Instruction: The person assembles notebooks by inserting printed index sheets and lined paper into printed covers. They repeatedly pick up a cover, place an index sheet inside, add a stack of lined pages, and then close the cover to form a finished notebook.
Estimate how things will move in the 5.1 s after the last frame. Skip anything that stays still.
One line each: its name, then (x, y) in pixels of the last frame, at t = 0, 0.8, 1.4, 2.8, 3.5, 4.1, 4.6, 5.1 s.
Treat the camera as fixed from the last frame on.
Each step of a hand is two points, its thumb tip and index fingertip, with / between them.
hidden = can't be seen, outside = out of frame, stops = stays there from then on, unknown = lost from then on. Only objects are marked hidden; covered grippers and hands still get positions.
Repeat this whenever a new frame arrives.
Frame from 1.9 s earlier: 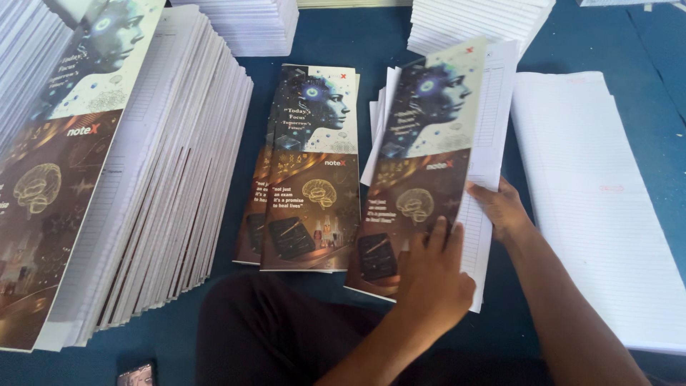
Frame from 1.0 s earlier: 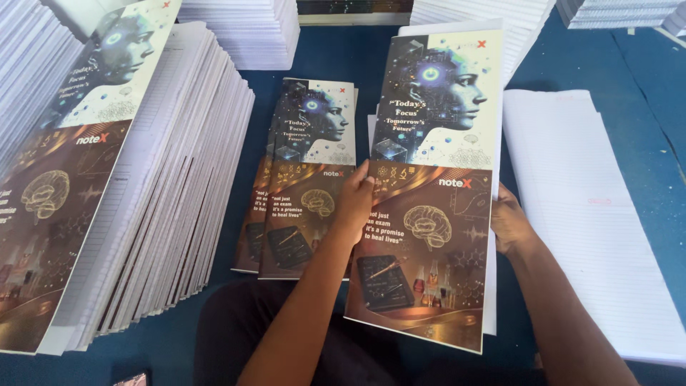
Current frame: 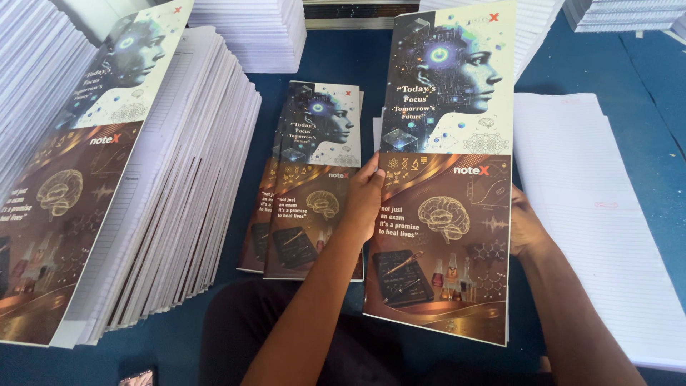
noteX notebook with printed cover: (445, 169) (446, 168) (445, 171) (439, 196) (425, 156) (185, 90) (84, 126) (101, 158)
left hand: (382, 170)/(385, 152) (383, 168)/(389, 149) (402, 179)/(392, 150) (401, 222)/(400, 207) (370, 191)/(369, 164) (98, 147)/(107, 123) outside/(2, 154) (31, 199)/(41, 181)
right hand: (482, 201)/(480, 184) (478, 202)/(477, 190) (473, 209)/(476, 194) (464, 206)/(464, 204) (459, 172)/(462, 179) (219, 107)/(228, 116) (105, 152)/(116, 143) (124, 187)/(147, 187)

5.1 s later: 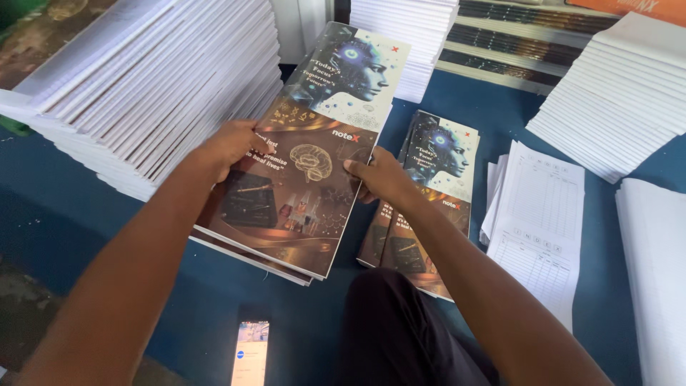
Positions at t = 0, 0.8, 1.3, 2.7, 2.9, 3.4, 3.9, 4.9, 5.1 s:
noteX notebook with printed cover: (316, 131) (313, 133) (309, 132) (298, 111) stops
folded printed index sheet: (539, 234) (539, 234) (539, 234) (539, 234) (539, 234) (539, 234) (539, 234) (539, 234) (540, 248)
left hand: (272, 148)/(276, 136) (277, 144)/(266, 141) (272, 150)/(268, 120) (418, 109)/(420, 93) (539, 142)/(543, 122) (558, 271)/(563, 251) (527, 315)/(534, 285) (529, 336)/(528, 291) (533, 324)/(530, 287)
right hand: (347, 162)/(355, 167) (336, 159)/(370, 150) (331, 164)/(368, 154) (490, 208)/(489, 189) (547, 256)/(547, 235) (583, 330)/(593, 313) (574, 341)/(594, 341) (581, 339)/(605, 334) (581, 338)/(599, 331)

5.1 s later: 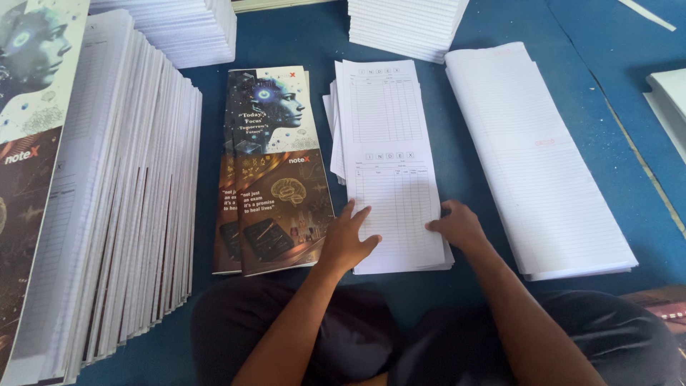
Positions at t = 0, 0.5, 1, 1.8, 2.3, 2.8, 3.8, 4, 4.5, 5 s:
folded printed index sheet: (388, 158) (387, 156) (389, 157) (389, 160) (391, 161) (377, 154) (378, 165) (377, 165) (374, 160) (373, 160)
left hand: (379, 241)/(368, 208) (385, 239)/(372, 209) (419, 241)/(406, 230) (409, 235)/(389, 243) (374, 203)/(374, 213) (294, 209)/(292, 223) (320, 239)/(297, 233) (320, 238)/(298, 232) (325, 234)/(302, 229) (323, 230)/(301, 221)
right hand: (427, 227)/(443, 211) (433, 211)/(432, 219) (421, 209)/(420, 217) (429, 194)/(430, 211) (433, 209)/(434, 218) (461, 199)/(463, 207) (492, 223)/(556, 193) (493, 221)/(565, 196) (507, 191)/(535, 189) (551, 185)/(555, 164)

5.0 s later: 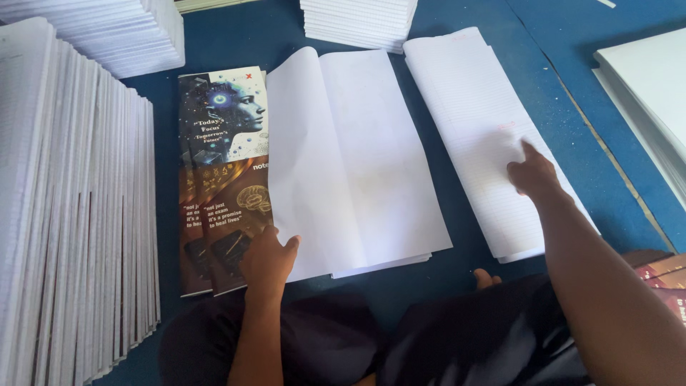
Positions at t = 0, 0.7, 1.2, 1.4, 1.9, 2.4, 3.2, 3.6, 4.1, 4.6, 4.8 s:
folded bundle of lined pages: (488, 134) (484, 133) (485, 134) (482, 135) (486, 135) (484, 140) (471, 144) (464, 146) (460, 131) (449, 135) (447, 135)
left hand: (297, 238)/(274, 231) (298, 237)/(275, 230) (297, 225)/(276, 213) (312, 220)/(296, 207) (422, 210)/(424, 208) (458, 204)/(457, 211) (433, 202)/(431, 206) (425, 209)/(422, 217) (310, 213)/(270, 209) (309, 209)/(267, 207) (305, 207)/(273, 208)
right hand: (518, 171)/(520, 149) (514, 171)/(553, 136) (518, 170)/(547, 140) (524, 167)/(555, 155) (525, 167)/(548, 164) (513, 169)/(536, 175) (493, 139)/(503, 148) (484, 145)/(492, 134) (481, 135)/(484, 114) (468, 140)/(475, 120) (467, 140)/(473, 120)

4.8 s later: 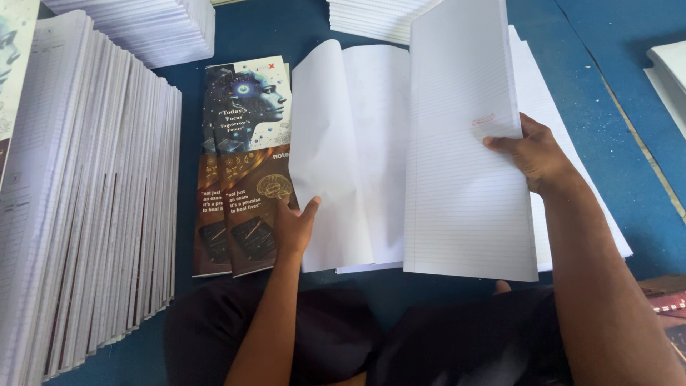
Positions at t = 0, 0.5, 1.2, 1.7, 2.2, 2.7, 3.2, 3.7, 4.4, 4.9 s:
folded printed index sheet: (352, 158) (347, 160) (336, 169) (350, 161) (372, 154) (372, 150) (373, 149) (366, 150) (361, 152) (360, 152)
folded bundle of lined pages: (465, 135) (456, 138) (434, 149) (414, 149) (431, 139) (425, 134) (419, 135) stops
left hand: (318, 200)/(287, 198) (300, 183)/(280, 185) (280, 161)/(284, 151) (337, 154)/(342, 149) (330, 170)/(314, 161) (328, 166)/(321, 165) (335, 167)/(333, 161) (417, 209)/(387, 167) (409, 200)/(387, 173) (411, 201)/(384, 172)
right hand: (487, 141)/(496, 120) (476, 143)/(486, 121) (450, 152)/(459, 132) (426, 152)/(437, 133) (418, 150)/(427, 133) (413, 143)/(423, 129) (407, 147)/(414, 134) (407, 150)/(413, 132) (408, 150)/(413, 137) (408, 150)/(413, 138)

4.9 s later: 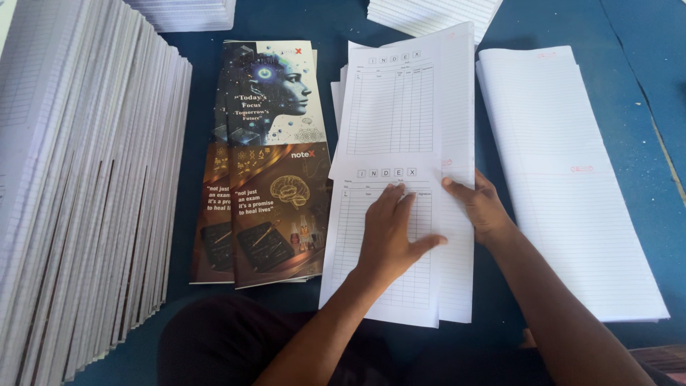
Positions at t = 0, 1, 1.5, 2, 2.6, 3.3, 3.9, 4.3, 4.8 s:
folded printed index sheet: (388, 175) (393, 176) (402, 176) (411, 174) (409, 170) (408, 171) (408, 171) (408, 172) (403, 175)
folded bundle of lined pages: (452, 167) (456, 170) (464, 167) (467, 167) (465, 161) stops
left hand: (439, 238)/(412, 201) (353, 182)/(334, 167) (338, 178)/(340, 172) (346, 172)/(361, 171) (347, 169)/(363, 168) (346, 167)/(362, 170) (346, 169)/(364, 172) (350, 170)/(363, 175) (366, 181)/(370, 181)
right hand: (441, 179)/(446, 164) (438, 183)/(440, 167) (443, 177)/(440, 166) (445, 179)/(441, 164) (442, 182)/(438, 166) (440, 184)/(437, 170) (444, 183)/(438, 168) (444, 181)/(438, 168) (440, 185)/(436, 174)

